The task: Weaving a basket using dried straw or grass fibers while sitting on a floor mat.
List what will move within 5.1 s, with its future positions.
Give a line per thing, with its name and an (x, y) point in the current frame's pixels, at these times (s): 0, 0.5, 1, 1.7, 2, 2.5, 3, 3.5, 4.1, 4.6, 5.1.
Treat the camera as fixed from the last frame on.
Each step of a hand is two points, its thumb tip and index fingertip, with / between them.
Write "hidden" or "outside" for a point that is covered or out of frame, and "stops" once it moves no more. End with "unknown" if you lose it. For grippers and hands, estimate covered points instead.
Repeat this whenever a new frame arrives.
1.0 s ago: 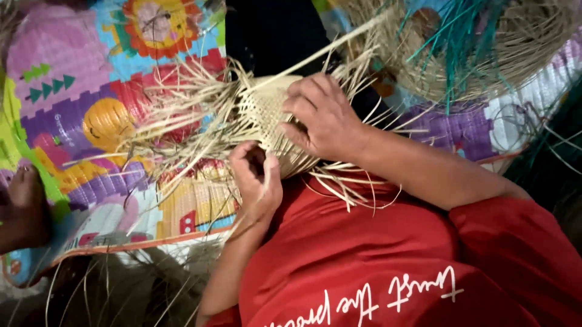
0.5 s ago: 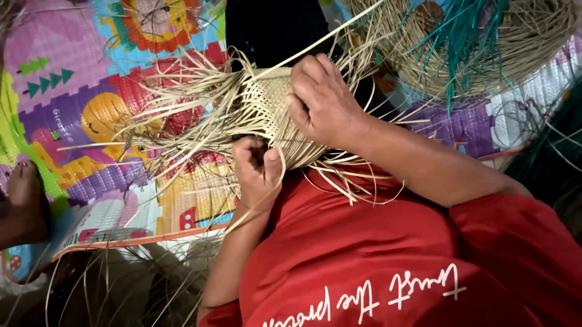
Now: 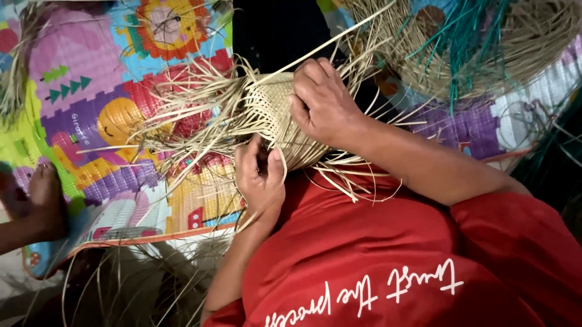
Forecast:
partly woven straw basket: (282, 116) (281, 113) (276, 117) (282, 113) (279, 113) (283, 112) (276, 129) (279, 128) (277, 130) (277, 126) (268, 119)
left hand: (276, 151)/(258, 134) (275, 144)/(270, 138) (273, 141)/(273, 145) (271, 137)/(273, 141) (271, 139)/(265, 133) (273, 140)/(271, 142) (271, 141)/(271, 144) (273, 138)/(272, 138) (268, 138)/(265, 132) (266, 128)/(263, 124) (261, 113)/(254, 110)
right hand: (294, 97)/(295, 90) (292, 95)/(295, 92) (266, 147)/(272, 133) (280, 145)/(272, 143) (281, 144)/(268, 146) (279, 138)/(265, 142) (272, 144)/(269, 137) (277, 128)/(285, 120) (408, 12)/(414, 17) (450, 1)/outside (257, 113)/(246, 101)

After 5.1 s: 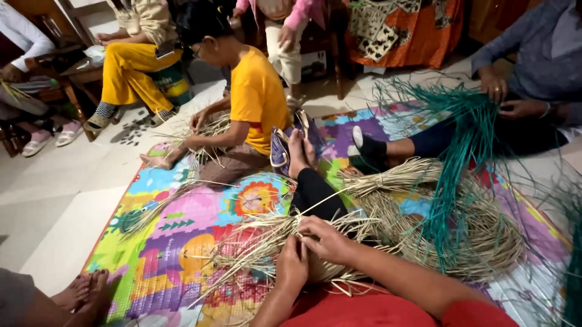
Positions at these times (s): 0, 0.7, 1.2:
left hand: (305, 246)/(301, 243) (311, 240)/(304, 235) (277, 270)/(272, 254)

